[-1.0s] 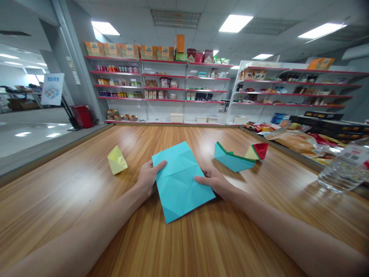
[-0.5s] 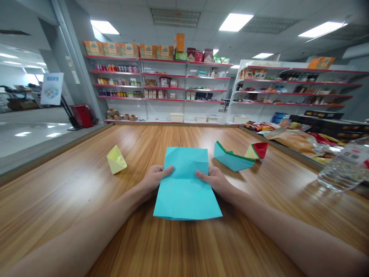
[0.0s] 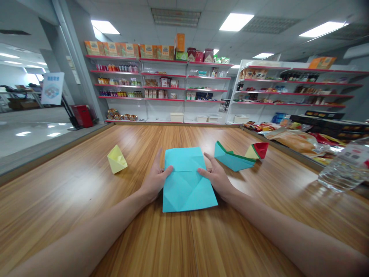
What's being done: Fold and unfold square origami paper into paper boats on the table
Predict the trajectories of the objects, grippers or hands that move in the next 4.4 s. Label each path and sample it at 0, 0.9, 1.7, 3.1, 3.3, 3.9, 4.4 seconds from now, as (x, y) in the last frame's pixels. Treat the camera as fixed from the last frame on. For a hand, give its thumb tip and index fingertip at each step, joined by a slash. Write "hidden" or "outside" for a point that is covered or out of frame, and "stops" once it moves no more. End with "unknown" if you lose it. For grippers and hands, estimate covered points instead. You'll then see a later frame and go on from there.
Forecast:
light blue origami paper sheet: (187, 178) (183, 177) (184, 176) (184, 183) (184, 181) (189, 186) (184, 190)
left hand: (177, 166)/(171, 154) (178, 174)/(176, 159) (176, 173)/(176, 160) (173, 169)/(172, 168) (173, 167)/(171, 167) (182, 181)/(184, 170) (187, 194)/(188, 175)
right hand: (199, 169)/(203, 154) (195, 175)/(193, 164) (198, 173)/(194, 158) (196, 172)/(193, 171) (197, 170)/(197, 171) (194, 173)/(194, 169) (183, 197)/(181, 175)

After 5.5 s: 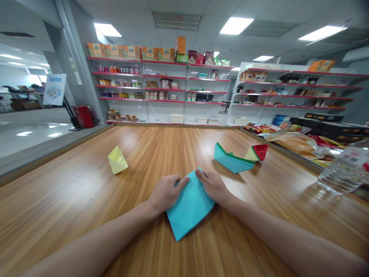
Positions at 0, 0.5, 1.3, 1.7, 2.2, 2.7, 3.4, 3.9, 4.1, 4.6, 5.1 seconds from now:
light blue origami paper sheet: (189, 203) (184, 214) (183, 188) (183, 192) (182, 195) (184, 189) stops
left hand: (189, 178)/(180, 190) (191, 193)/(195, 193) (184, 177)/(184, 174) (181, 171)/(182, 177) (169, 162)/(172, 174) (180, 173)/(182, 174) (174, 164)/(178, 177) (173, 163)/(173, 178) stops
right hand: (195, 170)/(202, 184) (188, 181)/(190, 191) (190, 185)/(188, 172) (189, 188)/(186, 175) (188, 190)/(185, 176) (189, 182)/(193, 160) (189, 186)/(184, 179) (188, 186)/(184, 185) (188, 187)/(184, 187) (188, 187)/(185, 191) (189, 186)/(180, 176)

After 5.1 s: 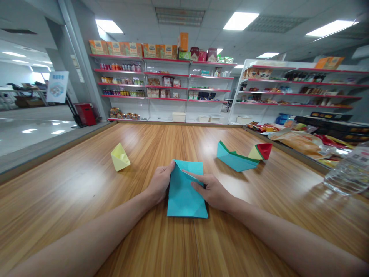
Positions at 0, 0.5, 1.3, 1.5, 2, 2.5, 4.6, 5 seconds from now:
light blue origami paper sheet: (187, 189) (187, 186) (188, 190) (189, 190) (193, 190) (186, 179) (188, 178) (188, 186)
left hand: (177, 162)/(177, 176) (182, 168)/(184, 172) (183, 168)/(183, 170) (178, 163)/(179, 174) (185, 170)/(180, 182) (189, 175)/(187, 170) (190, 179)/(191, 174) (182, 165)/(175, 184)
right hand: (193, 183)/(183, 173) (191, 194)/(182, 178) (191, 192)/(185, 194) (191, 190)/(186, 192) (192, 178)/(188, 174) unknown

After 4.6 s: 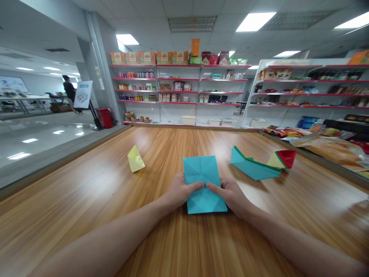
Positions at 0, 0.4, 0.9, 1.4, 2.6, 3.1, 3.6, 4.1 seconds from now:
light blue origami paper sheet: (204, 184) (204, 192) (197, 186) (202, 193) (202, 176) (199, 183) (199, 186) (197, 184)
left hand: (207, 185)/(207, 180) (197, 171)/(190, 189) (189, 164)/(189, 181) (196, 170)/(196, 176) (198, 175)/(200, 170) (192, 167)/(193, 170) (196, 172)/(196, 172) (195, 169)/(193, 168)
right hand: (208, 184)/(205, 190) (207, 188)/(202, 188) (216, 201)/(202, 186) (207, 192)/(202, 193) (209, 173)/(204, 176) (204, 183)/(202, 187) (204, 186)/(203, 191) (204, 185)/(204, 191)

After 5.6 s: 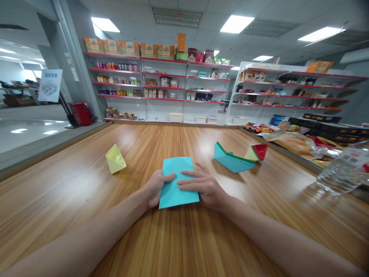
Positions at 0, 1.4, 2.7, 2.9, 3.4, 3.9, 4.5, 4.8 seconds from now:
light blue origami paper sheet: (178, 182) (188, 168) (181, 168) (181, 166) (185, 173) (183, 186) (182, 168) (179, 165)
left hand: (179, 175)/(182, 171) (186, 177)/(180, 165) (181, 170)/(178, 186) (181, 170)/(179, 190) (187, 182)/(177, 197) (187, 191)/(183, 197) (184, 173)/(177, 188) (183, 171)/(175, 186)
right hand: (191, 186)/(180, 189) (195, 169)/(201, 158) (181, 195)/(186, 213) (179, 196)/(185, 215) (182, 203)/(190, 218) (198, 171)/(204, 191) (179, 192)/(186, 219) (177, 199)/(190, 223)

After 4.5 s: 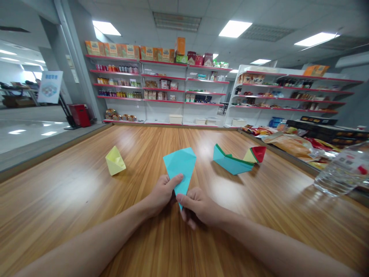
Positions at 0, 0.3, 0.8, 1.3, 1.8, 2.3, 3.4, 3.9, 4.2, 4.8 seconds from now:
light blue origami paper sheet: (181, 170) (178, 167) (183, 181) (178, 172) (180, 173) (186, 170) (181, 167) (184, 175) (190, 195) (190, 199)
left hand: (184, 175)/(177, 190) (182, 173)/(175, 187) (187, 185)/(184, 198) (184, 177)/(176, 190) (188, 185)/(185, 192) (178, 171)/(182, 184) (179, 174)/(178, 170) (179, 179)/(180, 169) (181, 194)/(187, 177) (184, 194)/(186, 177)
right hand: (179, 194)/(185, 220) (177, 201)/(189, 225) (191, 178)/(196, 202) (198, 168)/(196, 176) (187, 179)/(187, 178) (189, 177)/(191, 183) (188, 179)/(194, 189) (207, 164)/(198, 174) (199, 173)/(190, 178) (198, 179)/(188, 184)

